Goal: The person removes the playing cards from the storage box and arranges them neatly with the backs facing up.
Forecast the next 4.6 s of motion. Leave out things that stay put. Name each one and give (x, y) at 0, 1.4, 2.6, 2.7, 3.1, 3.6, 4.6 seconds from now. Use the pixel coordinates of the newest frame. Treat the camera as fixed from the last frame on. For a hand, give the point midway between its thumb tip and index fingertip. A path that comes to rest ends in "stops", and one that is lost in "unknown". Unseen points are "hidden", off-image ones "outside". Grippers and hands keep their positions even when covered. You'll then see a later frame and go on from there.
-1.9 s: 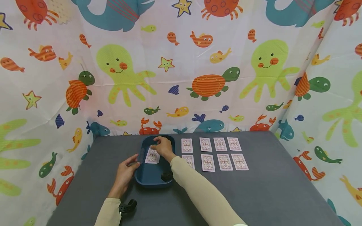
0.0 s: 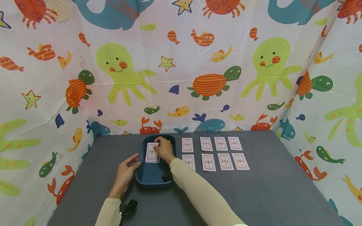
pink-backed playing card: (152, 152) (156, 150) (189, 164) (190, 166) (190, 176) (189, 183) (190, 187)
right hand: (157, 143) (162, 139) (195, 152) (195, 154) (195, 164) (193, 171) (194, 174)

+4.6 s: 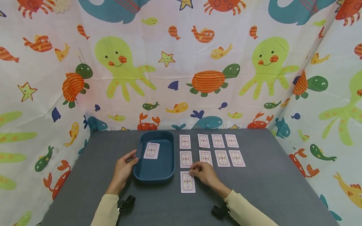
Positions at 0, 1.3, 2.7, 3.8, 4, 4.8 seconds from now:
right hand: (192, 170) (187, 147) (158, 133) (154, 136) (153, 137) (155, 144)

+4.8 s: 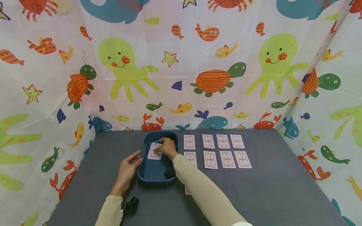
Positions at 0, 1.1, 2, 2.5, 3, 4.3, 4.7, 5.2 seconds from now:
pink-backed playing card: (156, 151) (155, 151) (153, 145) (158, 145) (168, 149) (198, 171) (207, 177) (213, 181)
right hand: (159, 145) (160, 146) (158, 137) (165, 136) (174, 140) (203, 161) (211, 167) (217, 170)

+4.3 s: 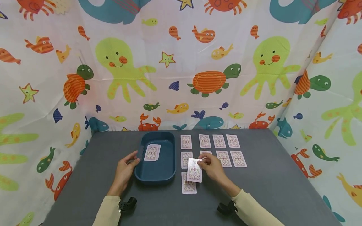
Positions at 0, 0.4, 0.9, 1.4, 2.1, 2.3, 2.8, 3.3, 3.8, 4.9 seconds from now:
pink-backed playing card: (195, 170) (204, 176) (209, 180) stops
right hand: (199, 160) (208, 167) (213, 170) (213, 170) (213, 168) (214, 165) (206, 155) (197, 147) (185, 145) (156, 137)

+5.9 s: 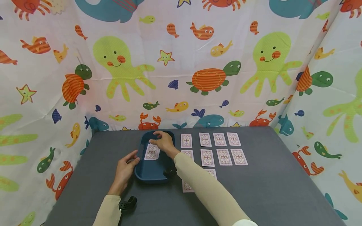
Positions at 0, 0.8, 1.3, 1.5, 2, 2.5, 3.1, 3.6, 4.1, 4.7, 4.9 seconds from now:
pink-backed playing card: (152, 152) (152, 152) (151, 152) (151, 153) (152, 152) (152, 152) (152, 148) (150, 144) (153, 141) (165, 143) (172, 145)
right hand: (154, 136) (156, 145) (157, 149) (157, 149) (157, 147) (157, 149) (156, 141) (157, 136) (160, 133) (172, 134) (179, 136)

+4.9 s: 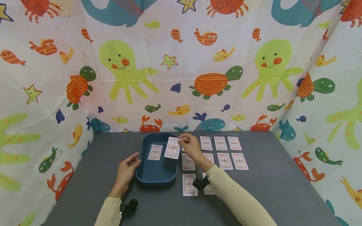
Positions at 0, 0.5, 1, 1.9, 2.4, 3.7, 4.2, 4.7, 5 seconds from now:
pink-backed playing card: (173, 148) (189, 152) (203, 158) (225, 176) (230, 181) stops
right hand: (180, 139) (196, 144) (209, 149) (229, 165) (232, 170) (233, 169) (224, 161) (212, 154) (206, 149)

